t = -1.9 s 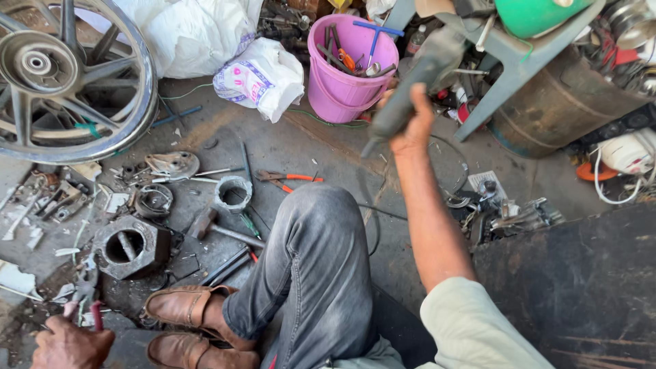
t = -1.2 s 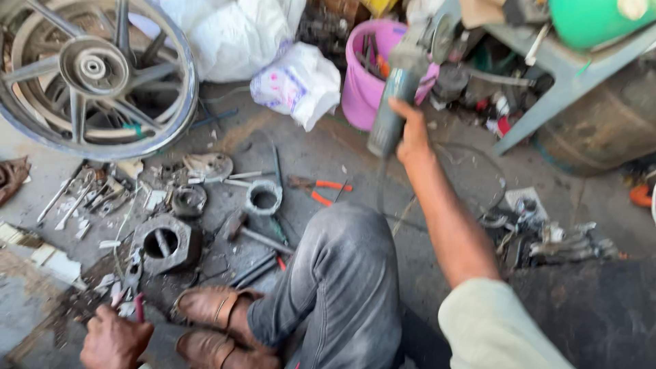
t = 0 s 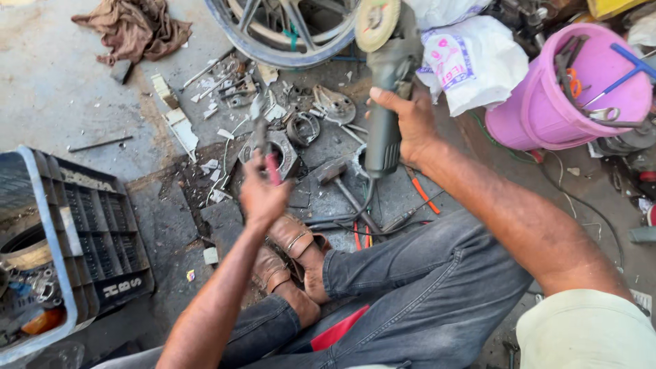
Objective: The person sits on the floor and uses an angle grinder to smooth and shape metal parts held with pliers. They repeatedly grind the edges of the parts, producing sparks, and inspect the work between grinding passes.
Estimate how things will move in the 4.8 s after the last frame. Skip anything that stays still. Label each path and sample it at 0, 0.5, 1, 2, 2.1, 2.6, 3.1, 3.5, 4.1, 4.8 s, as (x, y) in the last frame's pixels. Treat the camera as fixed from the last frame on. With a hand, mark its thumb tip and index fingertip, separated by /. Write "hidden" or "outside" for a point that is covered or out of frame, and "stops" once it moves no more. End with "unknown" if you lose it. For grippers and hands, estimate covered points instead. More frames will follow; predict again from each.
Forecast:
gray-green angle grinder: (387, 82) (367, 99) (365, 115) (390, 120) (392, 121) (394, 113) (328, 132) (319, 149) (311, 149) (280, 138)
red-handled pliers: (265, 152) (304, 174) (332, 196) (361, 196) (366, 195) (260, 186) (241, 166) (239, 170) (226, 171) (224, 170)
small silver metal part: (257, 108) (277, 110) (330, 146) (379, 154) (384, 154) (273, 156) (261, 146) (257, 151) (246, 152) (241, 150)
left hand: (292, 176)/(261, 151) (351, 193)/(324, 173) (353, 209)/(326, 184) (368, 209)/(348, 180) (370, 207)/(350, 180) (272, 202)/(241, 182) (230, 183)/(220, 159) (223, 193)/(217, 166) (216, 195)/(207, 167) (211, 180)/(205, 165)
right hand: (373, 80)/(374, 77) (404, 84)/(353, 99) (403, 99)/(354, 108) (430, 106)/(370, 124) (434, 105)/(375, 123) (427, 84)/(379, 110) (313, 124)/(322, 137) (306, 158)/(315, 149) (297, 160)/(308, 148) (260, 144)/(278, 129)

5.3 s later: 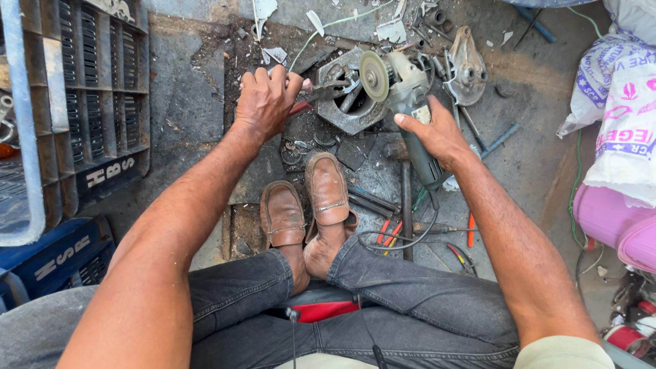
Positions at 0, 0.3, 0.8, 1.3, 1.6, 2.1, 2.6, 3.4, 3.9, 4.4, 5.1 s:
gray-green angle grinder: (411, 111) (408, 108) (408, 97) (408, 91) (407, 91) (405, 89) (406, 91) (405, 94) stops
left hand: (313, 99)/(292, 71) (315, 98)/(294, 67) (295, 85)/(294, 62) (294, 81)/(295, 62) (289, 83)/(294, 63) (291, 82)/(295, 63) (295, 83)/(295, 64) (288, 87)/(293, 65) (287, 87)/(295, 62) (286, 91)/(293, 65) (290, 97)/(293, 65)
right hand: (387, 111)/(421, 88) (381, 105)/(408, 84) (380, 99)/(418, 66) (381, 95)/(417, 57) (380, 96)/(414, 57) (376, 95)/(412, 56) (376, 101)/(406, 63) (377, 104)/(405, 65) (375, 103)/(403, 66) (379, 107)/(416, 68) (378, 109)/(410, 75)

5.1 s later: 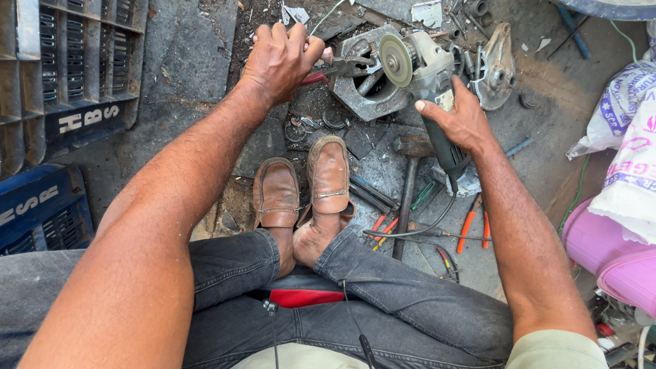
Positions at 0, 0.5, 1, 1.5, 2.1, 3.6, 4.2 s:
left hand: (309, 67)/(320, 30) (310, 51)/(320, 30) (310, 58)/(318, 30) (302, 56)/(314, 34) (324, 70)/(316, 31) (311, 70)/(309, 38) (308, 67)/(309, 35)

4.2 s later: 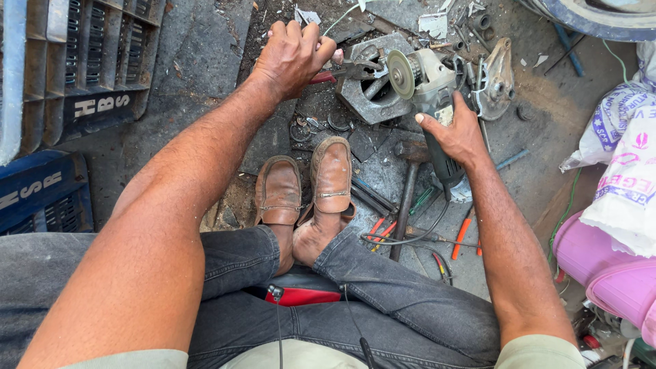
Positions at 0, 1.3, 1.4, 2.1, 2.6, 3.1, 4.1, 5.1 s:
left hand: (319, 68)/(322, 37) (302, 68)/(321, 39) (306, 66)/(323, 37) (308, 61)/(323, 36) (313, 67)/(324, 35) (312, 60)/(323, 35) (317, 63)/(324, 33) (319, 64)/(323, 34)
right hand: (410, 112)/(452, 82) (412, 111)/(446, 82) (411, 111)/(449, 80) (411, 110)/(449, 79) (411, 109)/(446, 80) (411, 108)/(443, 80) (411, 107)/(438, 78) (411, 107)/(435, 80)

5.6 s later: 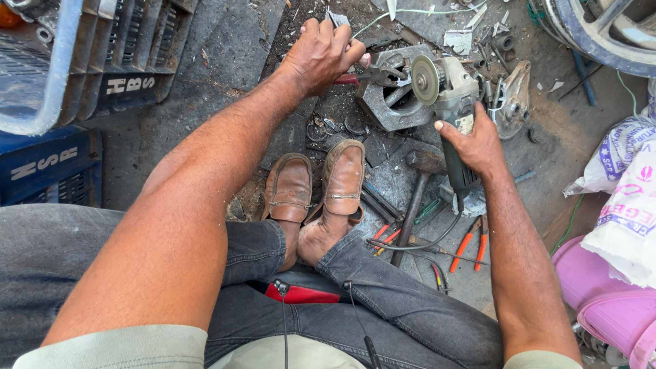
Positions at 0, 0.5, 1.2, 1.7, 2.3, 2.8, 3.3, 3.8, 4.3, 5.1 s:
gray-green angle grinder: (455, 111) (454, 111) (454, 111) (453, 110) (454, 107) (453, 107) (453, 111) (493, 147) (596, 226) (593, 252)
red-handled pliers: (368, 75) (367, 75) (368, 75) (368, 75) (369, 76) (369, 76) (367, 75) (367, 77) (406, 106) (375, 262)
small silver metal part: (405, 79) (404, 79) (404, 79) (404, 78) (405, 78) (404, 78) (403, 78) (408, 78) (467, 136) (469, 299)
left hand: (347, 66)/(356, 37) (339, 62)/(355, 37) (340, 60)/(354, 39) (343, 61)/(354, 39) (342, 58)/(355, 38) (343, 58)/(355, 38) (351, 67)/(356, 39) (355, 67)/(359, 44) (378, 88)/(406, 56) (308, 199)/(334, 212)
right hand: (430, 119)/(461, 94) (431, 122)/(462, 98) (431, 121)/(463, 97) (430, 121)/(462, 96) (430, 118)/(470, 91) (428, 116)/(472, 90) (430, 121)/(465, 95) (477, 153)/(493, 130) outside/(577, 219) outside/(576, 239)

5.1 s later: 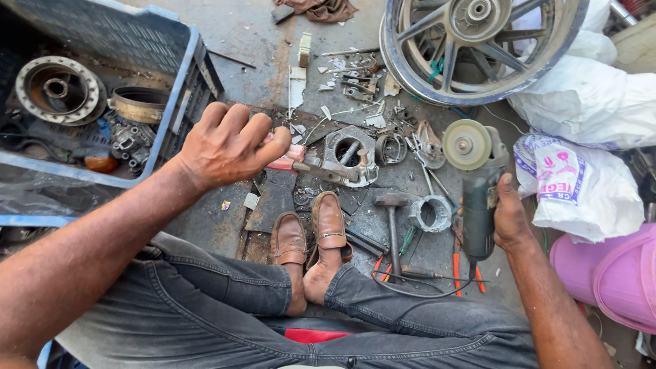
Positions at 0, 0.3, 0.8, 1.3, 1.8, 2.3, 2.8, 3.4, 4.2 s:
gray-green angle grinder: (478, 184) (465, 188) (457, 186) (416, 185) (381, 175) (381, 165) (372, 157) stops
red-handled pliers: (305, 164) (300, 159) (299, 151) (313, 152) (304, 158) (311, 156) (310, 153) stops
small silver metal part: (358, 174) (354, 167) (345, 151) (340, 150) (331, 155) (338, 148) (335, 146) stops
left hand: (268, 137)/(276, 132) (259, 129)/(270, 128) (269, 142)/(272, 125) (300, 156)/(298, 137) (280, 165)/(292, 143) (290, 162)/(297, 144) (291, 156)/(298, 139) stops
right hand: (510, 174)/(470, 184) (496, 174)/(457, 190) (485, 175)/(448, 190) (402, 194)/(410, 177) (367, 184)/(379, 169) (365, 175)/(378, 161) (357, 165)/(372, 150) (355, 164)/(375, 142) (355, 165)/(371, 145)

